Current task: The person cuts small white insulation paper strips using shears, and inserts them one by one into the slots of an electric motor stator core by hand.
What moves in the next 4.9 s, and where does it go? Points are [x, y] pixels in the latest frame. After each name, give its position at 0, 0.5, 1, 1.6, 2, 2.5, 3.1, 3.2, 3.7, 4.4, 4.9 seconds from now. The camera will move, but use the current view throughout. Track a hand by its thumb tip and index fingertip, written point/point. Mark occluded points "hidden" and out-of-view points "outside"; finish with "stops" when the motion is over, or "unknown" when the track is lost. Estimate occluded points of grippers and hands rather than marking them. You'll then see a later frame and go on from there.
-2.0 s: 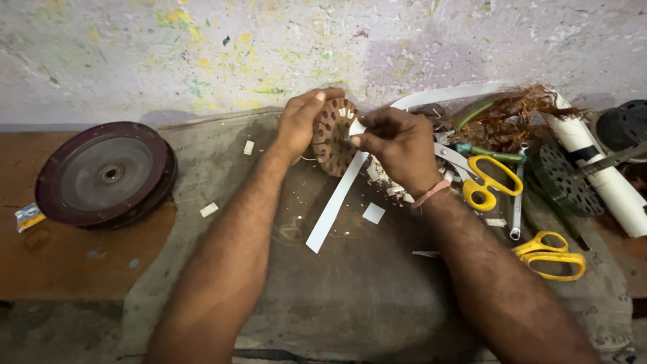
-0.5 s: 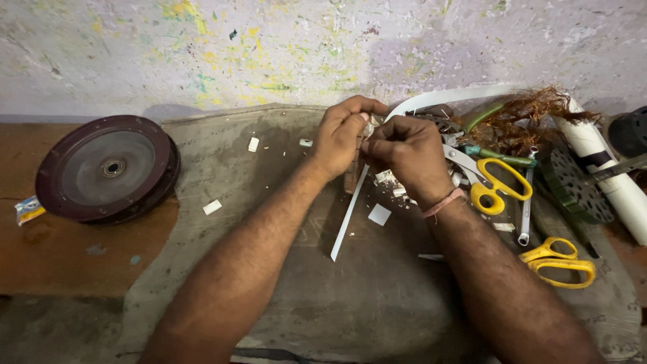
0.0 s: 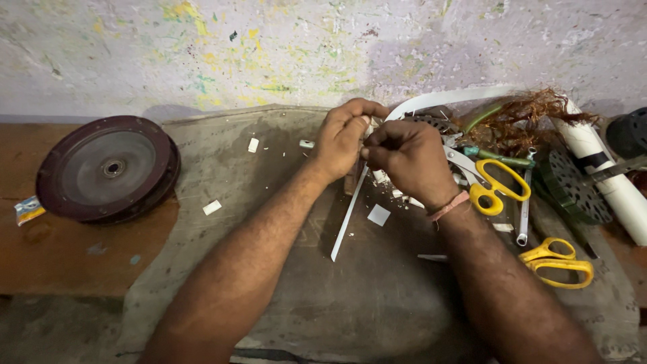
rusty slotted stator core: [353, 164] [353, 163] [353, 158] [352, 156] [352, 159] [353, 159] [366, 148] [358, 146] [355, 148] [350, 144] [340, 141]
left hand: [362, 122]/[383, 116] [361, 121]/[383, 114] [360, 118]/[378, 109] [361, 116]/[378, 107] [358, 115]/[376, 105] [362, 117]/[377, 103] [366, 106]/[350, 80] [361, 117]/[347, 116] [357, 131]/[356, 137] [346, 117]/[346, 130] [329, 108]/[329, 124]
right hand: [367, 152]/[370, 150] [365, 155]/[371, 144] [366, 158]/[376, 141] [371, 152]/[375, 151] [365, 154]/[374, 149] [362, 154]/[371, 145] [348, 187]/[367, 102] [348, 184]/[368, 105] [344, 178]/[369, 102] [337, 168]/[371, 96] [353, 148]/[347, 123]

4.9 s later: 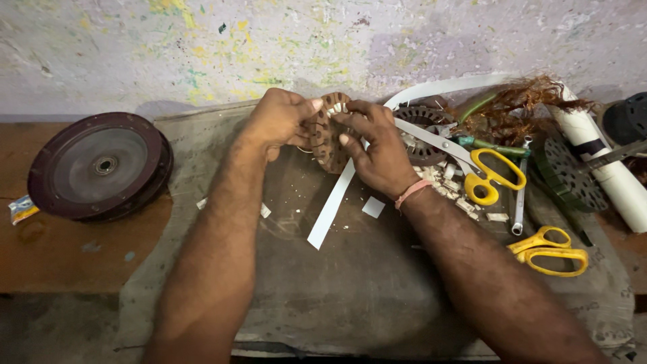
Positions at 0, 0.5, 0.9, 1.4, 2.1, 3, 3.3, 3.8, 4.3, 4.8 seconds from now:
small white insulation paper piece: [373, 206] [373, 206] [373, 206] [373, 206] [373, 206] [373, 206] [373, 206] [371, 205] [374, 205] [406, 231]
left hand: [317, 101]/[318, 117] [316, 101]/[319, 120] [314, 100]/[320, 115] [313, 99]/[321, 115] [312, 98]/[319, 114] [312, 101]/[321, 115] [314, 99]/[311, 116] [292, 73]/[292, 90] [297, 68]/[295, 76] [406, 231]/[408, 222]
right hand: [342, 140]/[335, 115] [339, 137]/[335, 117] [344, 143]/[336, 115] [343, 142]/[334, 112] [349, 136]/[340, 112] [343, 139]/[337, 107] [357, 132]/[361, 116] [374, 210]/[382, 194] [379, 204]/[386, 197] [420, 238]/[421, 224]

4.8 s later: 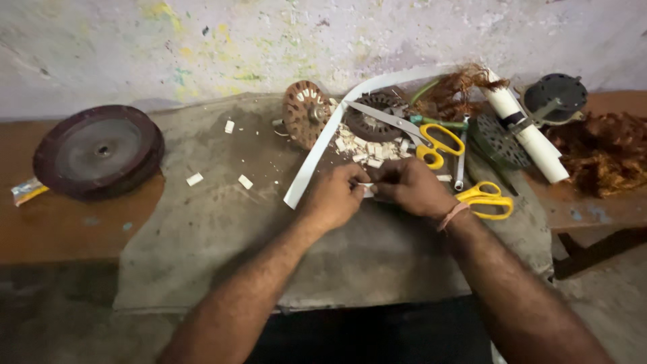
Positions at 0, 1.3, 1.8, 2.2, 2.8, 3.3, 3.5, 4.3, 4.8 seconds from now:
small white insulation paper piece: [367, 189] [377, 204] [375, 203] [373, 203] [373, 204] [372, 204] [376, 203] stops
smaller yellow-handled scissors: [471, 200] [467, 198] [464, 196] [462, 197] [461, 196] [463, 196] [469, 197] [514, 200] [468, 202]
left hand: [365, 185]/[366, 179] [367, 197]/[373, 168] [366, 191]/[367, 179] [364, 195]/[367, 184] [362, 199]/[368, 184] [362, 199]/[370, 191] [358, 205]/[367, 196] [379, 208]/[366, 165] [370, 212]/[361, 166]
right hand: [377, 191]/[378, 181] [382, 204]/[377, 191] [382, 202]/[373, 193] [380, 202]/[372, 195] [381, 202]/[375, 197] [396, 216]/[378, 202] [403, 215]/[390, 203] [429, 171]/[427, 160] [389, 195]/[383, 182]

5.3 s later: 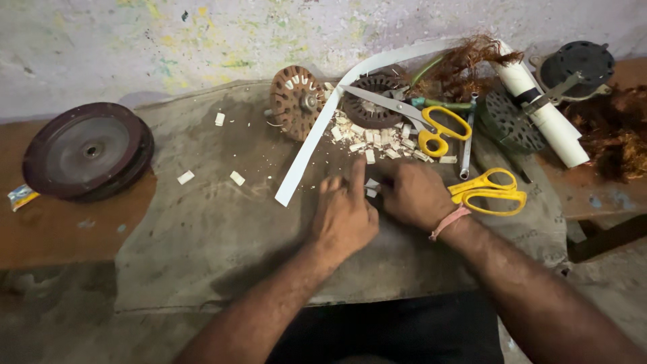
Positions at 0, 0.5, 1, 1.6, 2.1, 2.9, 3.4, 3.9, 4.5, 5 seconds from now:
smaller yellow-handled scissors: [469, 191] [472, 200] [467, 202] [463, 197] [464, 199] [474, 198] [485, 205] [485, 208] [479, 202] [475, 197]
left hand: [366, 206]/[355, 157] [367, 204]/[355, 153] [381, 216]/[340, 163] [355, 201]/[365, 148] [354, 199]/[356, 150] [363, 185]/[362, 167] [362, 181]/[366, 174] [363, 185]/[362, 188] stops
right hand: [381, 189]/[377, 176] [383, 183]/[387, 177] [386, 197]/[379, 185] [392, 195]/[370, 179] [391, 202]/[368, 185] [406, 206]/[389, 193] [410, 186]/[409, 178] [405, 188]/[405, 174] [380, 195]/[373, 182] [379, 192]/[373, 179]

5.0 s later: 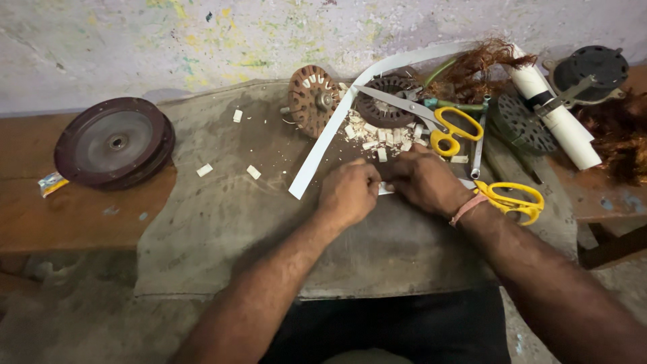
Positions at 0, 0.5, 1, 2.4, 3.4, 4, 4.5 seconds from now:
smaller yellow-handled scissors: [488, 195] [491, 197] [499, 199] [506, 208] [486, 208] [475, 195] [475, 196]
left hand: [377, 183]/[375, 183] [377, 186]/[376, 185] [374, 187]/[376, 189] [392, 197]/[381, 194] [393, 201]/[383, 195] [396, 214]/[380, 187] [367, 196]/[383, 159]
right hand: [393, 189]/[387, 175] [394, 189]/[391, 185] [400, 192]/[393, 189] [420, 180]/[415, 175] [403, 180]/[396, 168] [405, 199]/[394, 181] [409, 194]/[391, 179]

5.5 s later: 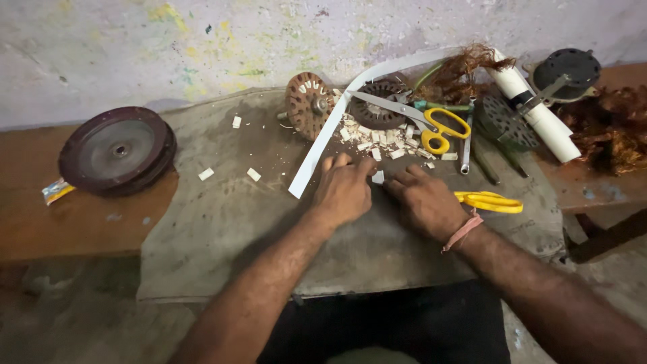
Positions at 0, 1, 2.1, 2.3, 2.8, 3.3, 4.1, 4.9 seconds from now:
small white insulation paper piece: [378, 177] [363, 107] [322, 81] [320, 84] [317, 87] [309, 77] [314, 93] [310, 98]
smaller yellow-handled scissors: [472, 200] [476, 185] stops
left hand: [364, 186]/[371, 169] [357, 119]/[361, 93] [315, 82]/[313, 80] [313, 87]/[312, 86] [310, 88]/[308, 87] [305, 85]/[302, 86] [283, 68]/[298, 64] [301, 68]/[313, 65]
right hand: [403, 206]/[385, 186] [364, 106]/[362, 105] [326, 82]/[325, 76] [327, 85]/[327, 82] [320, 94]/[324, 83] [309, 93]/[308, 76] [316, 101]/[318, 90] [312, 102]/[316, 101]

